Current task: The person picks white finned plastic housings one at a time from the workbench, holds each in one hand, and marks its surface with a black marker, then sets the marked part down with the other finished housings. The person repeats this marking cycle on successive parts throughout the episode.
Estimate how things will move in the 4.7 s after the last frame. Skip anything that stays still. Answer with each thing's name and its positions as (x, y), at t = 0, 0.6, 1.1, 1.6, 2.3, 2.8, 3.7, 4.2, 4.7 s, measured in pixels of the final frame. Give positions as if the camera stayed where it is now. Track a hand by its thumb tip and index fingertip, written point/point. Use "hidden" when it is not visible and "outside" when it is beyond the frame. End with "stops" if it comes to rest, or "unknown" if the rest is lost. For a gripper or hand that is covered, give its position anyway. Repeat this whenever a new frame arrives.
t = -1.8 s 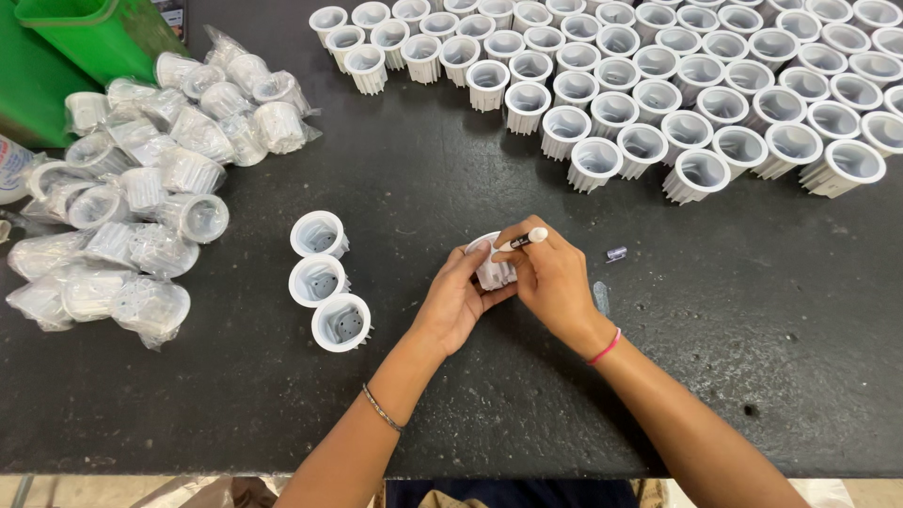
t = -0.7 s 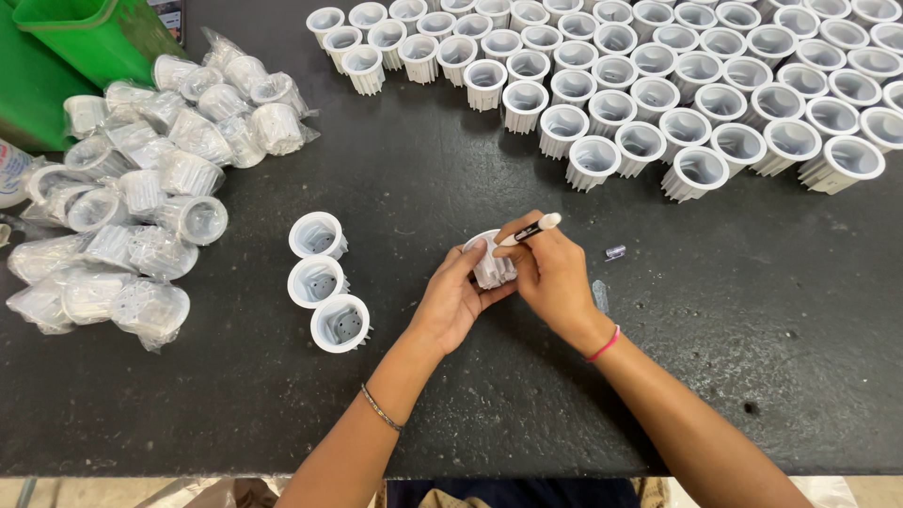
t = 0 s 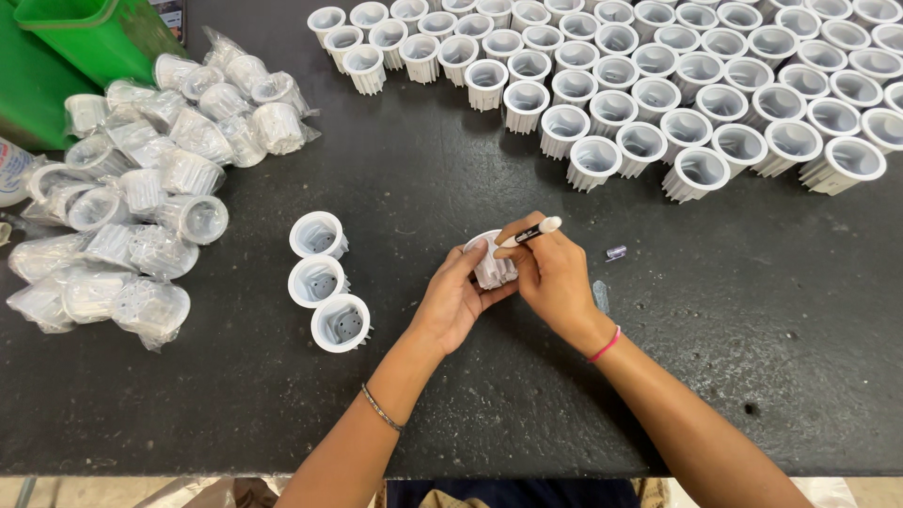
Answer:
white finned plastic housing: (492, 261) (491, 261) (493, 261) (495, 260) (497, 258) (496, 255) (481, 241) (479, 252) (478, 256)
black and white marker pen: (528, 234) (525, 231) (534, 224) (540, 220) (571, 196) (611, 172) (593, 196) (555, 221) (544, 224)
left hand: (475, 241)/(493, 243) (475, 240)/(493, 243) (476, 240)/(494, 245) (477, 241)/(493, 244) (475, 240)/(495, 243) (480, 253)/(482, 233) (504, 258)/(462, 231) (513, 264)/(457, 244) (519, 269)/(458, 250)
right hand: (513, 247)/(505, 245) (514, 246)/(506, 242) (517, 244)/(510, 237) (520, 242)/(512, 236) (532, 214)/(529, 210) (572, 192)/(563, 178) (542, 221)/(544, 206) (516, 242)/(512, 235) (512, 242)/(506, 242)

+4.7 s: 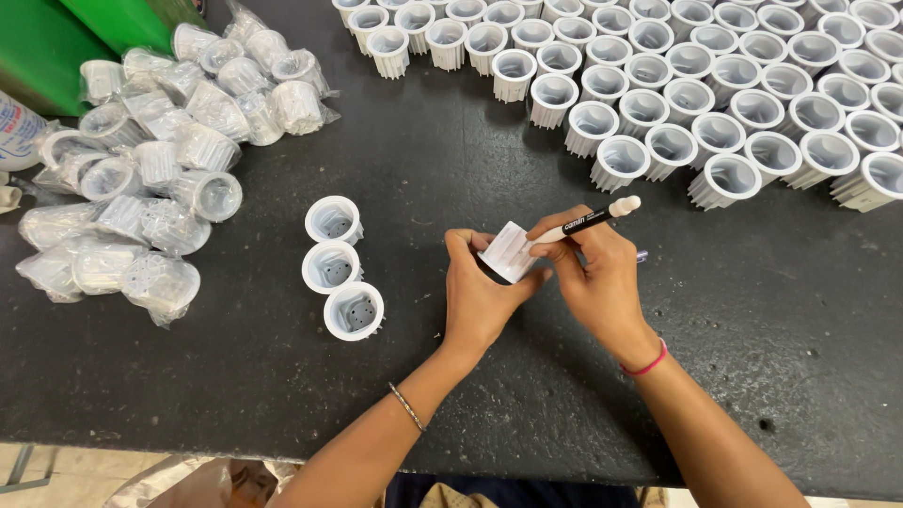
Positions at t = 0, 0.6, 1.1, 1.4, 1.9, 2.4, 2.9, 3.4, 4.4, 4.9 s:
black and white marker pen: (580, 224) (574, 230) (568, 236) (568, 235) (567, 236) (568, 235) (574, 228) (577, 227) (564, 237) (574, 230)

